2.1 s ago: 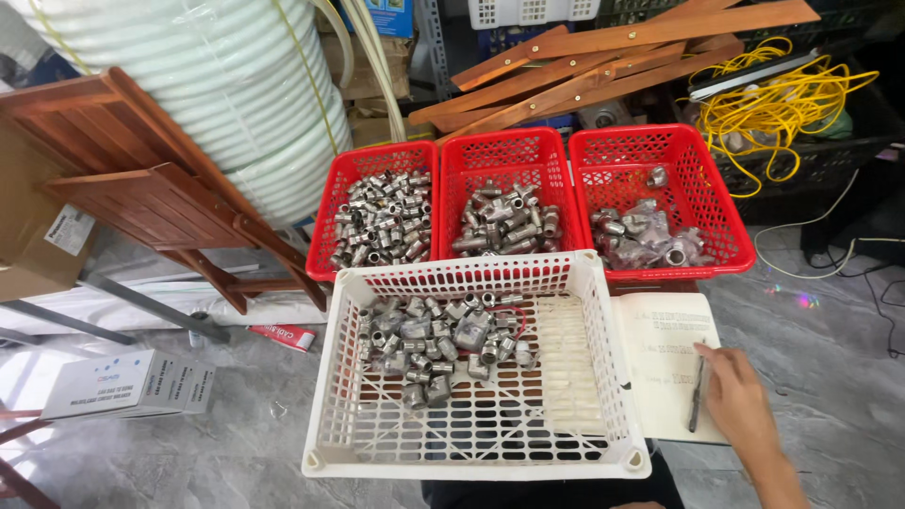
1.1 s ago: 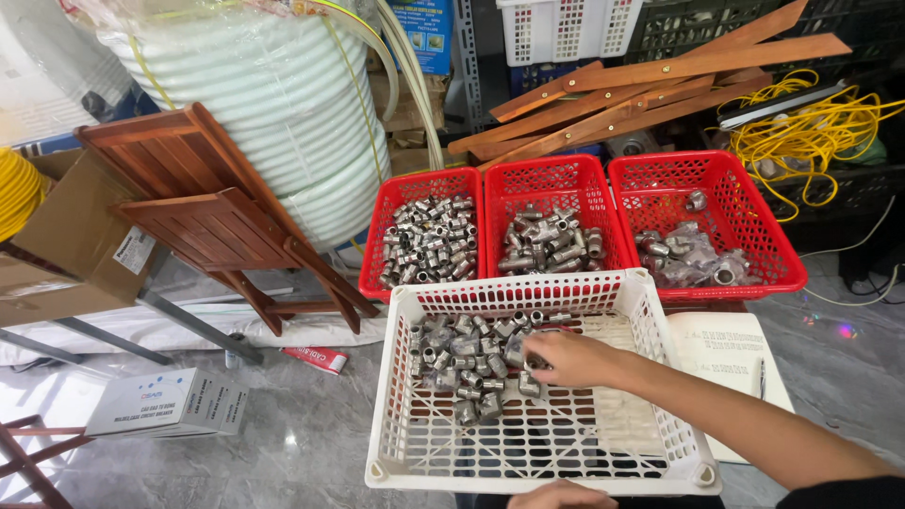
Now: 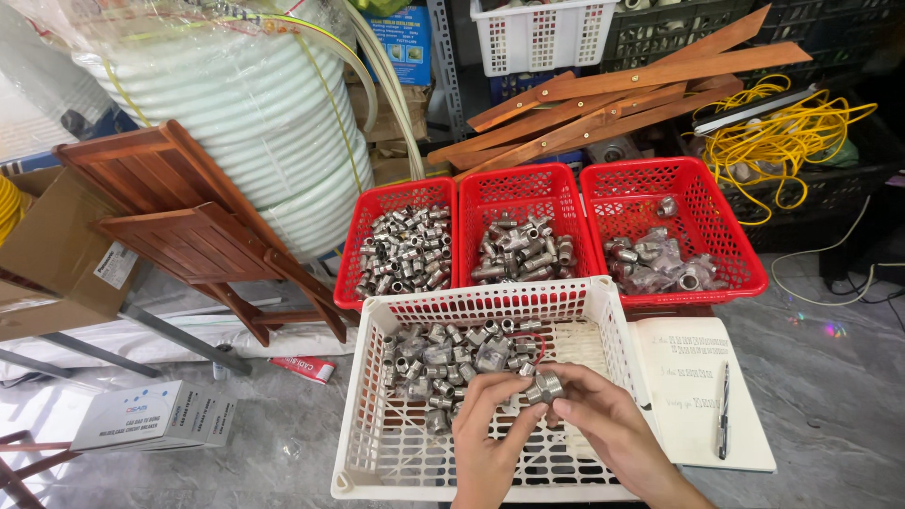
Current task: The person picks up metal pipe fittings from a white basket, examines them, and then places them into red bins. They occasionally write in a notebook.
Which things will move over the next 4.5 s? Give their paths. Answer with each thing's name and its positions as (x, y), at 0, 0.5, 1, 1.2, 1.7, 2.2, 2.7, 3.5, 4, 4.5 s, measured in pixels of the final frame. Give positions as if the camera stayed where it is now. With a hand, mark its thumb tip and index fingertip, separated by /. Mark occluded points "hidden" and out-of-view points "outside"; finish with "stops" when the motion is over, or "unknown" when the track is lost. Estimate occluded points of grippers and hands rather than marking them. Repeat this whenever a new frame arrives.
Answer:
steel hex pipe fitting: (544, 389) (550, 399) (544, 403) (549, 410) (549, 395) (553, 404) (434, 275) hidden hidden hidden
small steel pipe fitting: hidden hidden hidden hidden hidden hidden hidden hidden (509, 326) (545, 408)
left hand: (543, 407)/(533, 386) (547, 415)/(543, 386) (537, 417)/(537, 385) (530, 410)/(551, 386) (560, 417)/(543, 385) (567, 418)/(552, 389) (432, 267)/(429, 270) (500, 337)/(513, 323) (513, 336)/(522, 320) (559, 424)/(550, 396)
right hand: (558, 409)/(540, 373) (552, 421)/(546, 384) (559, 427)/(546, 393) (559, 431)/(548, 399) (572, 395)/(550, 380) (560, 402)/(534, 395) (558, 413)/(536, 404) (579, 382)/(567, 378) (569, 370)/(560, 367) (556, 403)/(531, 392)

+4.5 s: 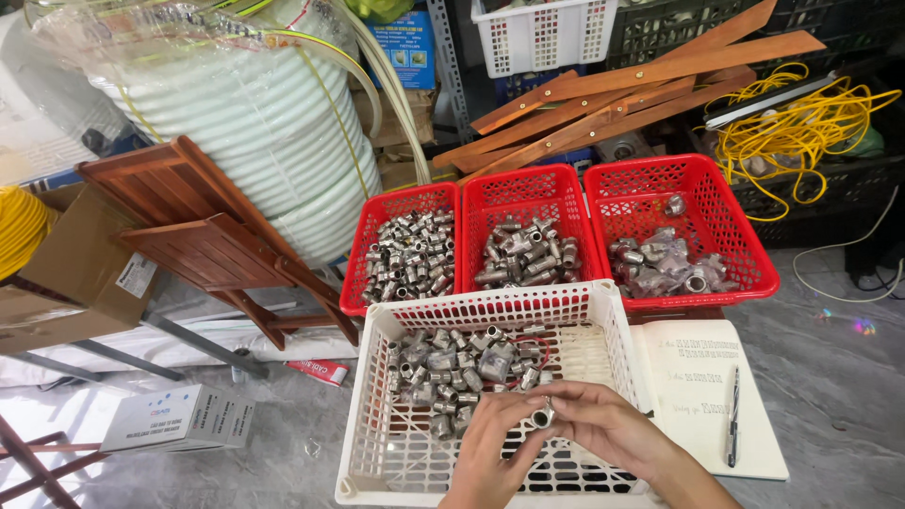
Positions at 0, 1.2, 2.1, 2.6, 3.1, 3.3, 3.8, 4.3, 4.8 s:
small steel pipe fitting: (543, 416) (553, 421) (552, 415) (553, 416) (558, 417) (554, 415) (555, 405) (505, 365) (406, 251)
left hand: (554, 434)/(544, 405) (544, 429)/(545, 412) (559, 427)/(551, 403) (543, 408)/(557, 403) (547, 413)/(550, 418) (546, 399)/(555, 412) (566, 418)/(557, 395) (509, 365)/(504, 346) (413, 245)/(406, 245)
right hand: (556, 409)/(531, 398) (557, 442)/(545, 411) (571, 438)/(571, 430) (575, 436)/(578, 433) (581, 413)/(562, 398) (569, 414)/(554, 391) (567, 398)/(551, 400) (563, 405)/(538, 404) (625, 407)/(606, 404)

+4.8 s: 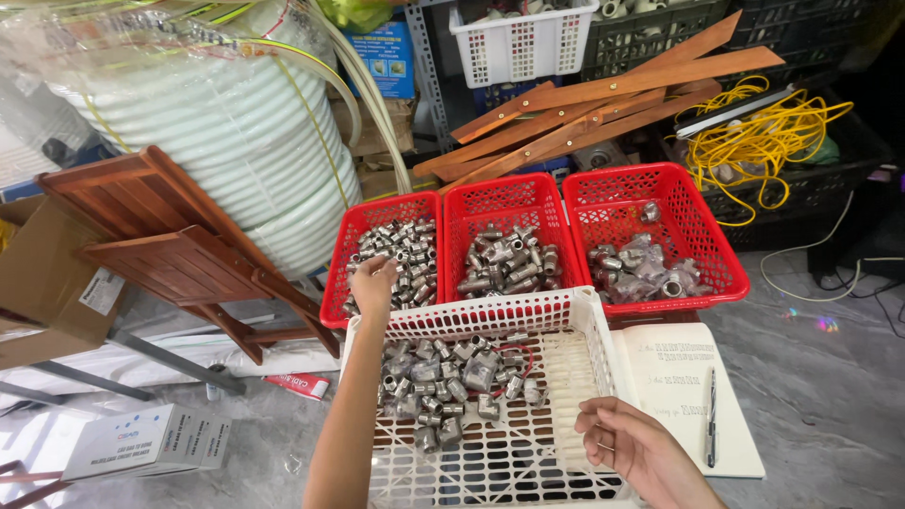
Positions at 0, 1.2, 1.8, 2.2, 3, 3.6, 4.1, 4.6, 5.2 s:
steel threaded pipe fitting: hidden (544, 412) (542, 423) (542, 434) (548, 436) (565, 423) (566, 428) (561, 438) (556, 443)
left hand: (391, 259)/(384, 258) (553, 429)/(548, 405) (537, 440)/(535, 416) (541, 444)/(542, 425) (536, 433)/(563, 435) (568, 450)/(550, 403) (573, 463)/(566, 419) (567, 457)/(560, 428) (549, 457)/(552, 435)
right hand: (605, 418)/(586, 414) (565, 407)/(547, 394) (567, 441)/(555, 411) (556, 454)/(545, 428) (567, 446)/(542, 420) (583, 415)/(585, 438) (577, 427)/(586, 442) (576, 439)/(576, 439) (569, 469)/(571, 444)

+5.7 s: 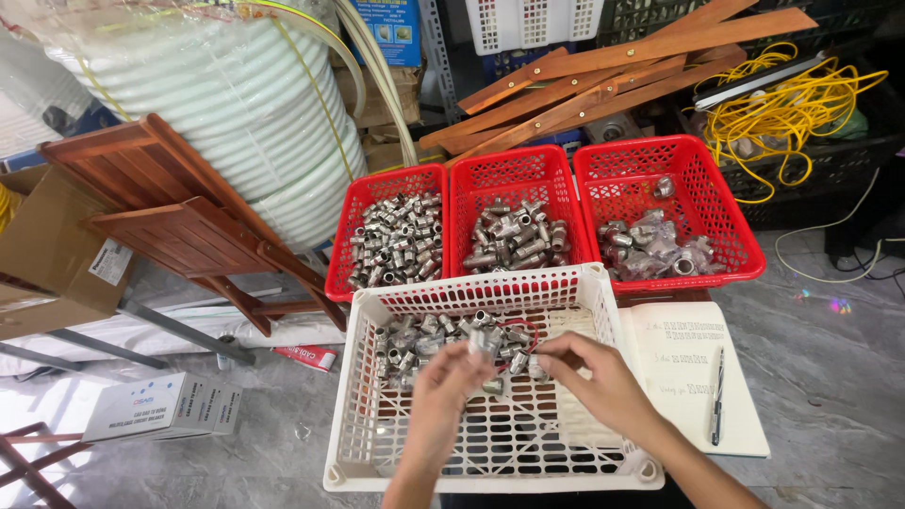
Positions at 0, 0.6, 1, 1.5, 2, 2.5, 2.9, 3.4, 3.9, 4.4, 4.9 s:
steel threaded pipe fitting: (479, 346) (372, 235) hidden hidden hidden hidden hidden hidden hidden hidden hidden
steel hex pipe fitting: hidden hidden (479, 312) (513, 342) (530, 402) (528, 394) (529, 395) (522, 398) (537, 395) (537, 393) (452, 358)
left hand: (480, 360)/(486, 349) (383, 225)/(383, 234) (372, 264)/(375, 260) (515, 385)/(499, 340) (547, 420)/(532, 397) (525, 412)/(516, 390) (531, 411)/(526, 383) (521, 411)/(518, 374) (525, 401)/(534, 380) (548, 413)/(529, 390) (464, 372)/(458, 348)
right hand: (544, 368)/(536, 360) (511, 325)/(490, 315) (503, 324)/(481, 316) (531, 345)/(517, 325) (543, 396)/(525, 380) (551, 409)/(538, 371) (546, 417)/(539, 388) (533, 435)/(526, 391) (544, 412)/(535, 383) (556, 397)/(538, 374) (542, 344)/(527, 330)

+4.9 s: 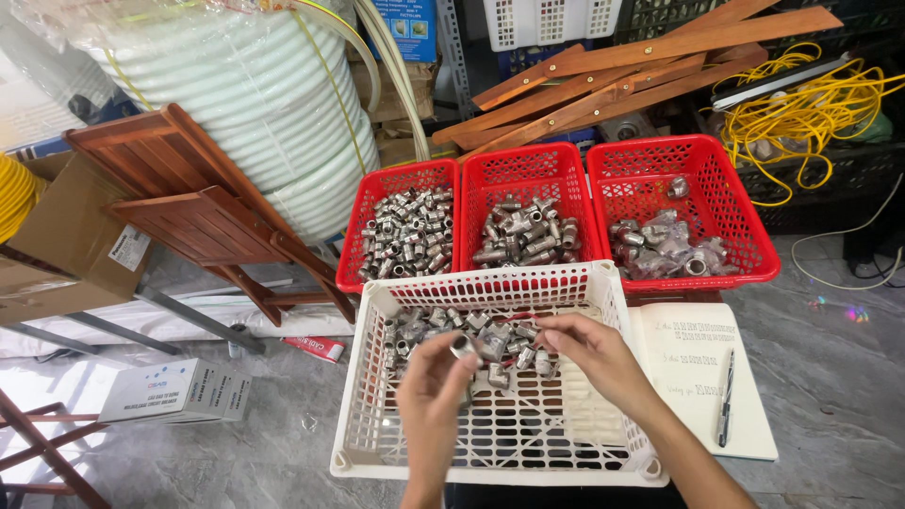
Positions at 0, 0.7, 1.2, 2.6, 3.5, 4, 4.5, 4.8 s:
steel hex pipe fitting: (464, 349) (386, 225) hidden hidden hidden hidden hidden hidden
steel pipe adapter fitting: (525, 358) (514, 331) (515, 322) (552, 393) (568, 403) (572, 409) (544, 394) (533, 392)
left hand: (475, 363)/(470, 339) (402, 221)/(395, 221) (468, 322)/(466, 297) (557, 410)/(546, 386) (581, 424)/(561, 394) (579, 421)/(572, 403) (544, 401)/(540, 368) (523, 388)/(534, 381)
right hand: (553, 338)/(538, 324) (526, 354)/(519, 354) (525, 332)/(518, 318) (570, 408)/(577, 366) (576, 406)/(577, 383) (572, 381)/(569, 398) (562, 392)/(550, 401) (559, 411)/(551, 418)

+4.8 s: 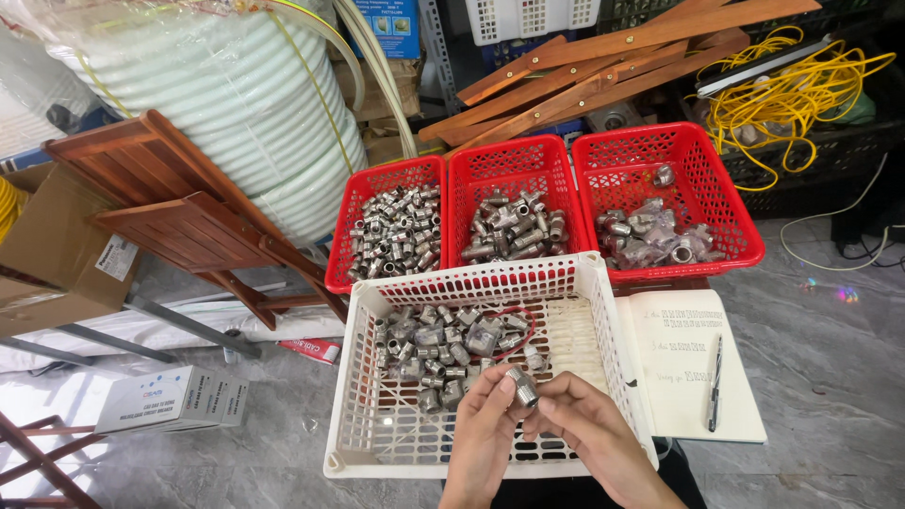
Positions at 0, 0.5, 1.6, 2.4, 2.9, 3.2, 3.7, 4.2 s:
steel hex reducer fitting: hidden hidden (509, 303) (532, 380) (535, 378) (544, 387) (546, 387) (548, 394)
left hand: (510, 383)/(521, 376) (508, 414)/(509, 396) (438, 288)/(435, 274) (542, 392)/(535, 371) (536, 395)/(524, 372) (539, 399)/(536, 378) (542, 403)/(536, 383) (546, 407)/(540, 374)
right hand: (546, 406)/(539, 413) (547, 389)/(541, 393) (522, 307)/(510, 288) (548, 373)/(525, 361) (555, 389)/(538, 359) (542, 411)/(551, 373) (555, 410)/(555, 374) (574, 389)/(545, 384)

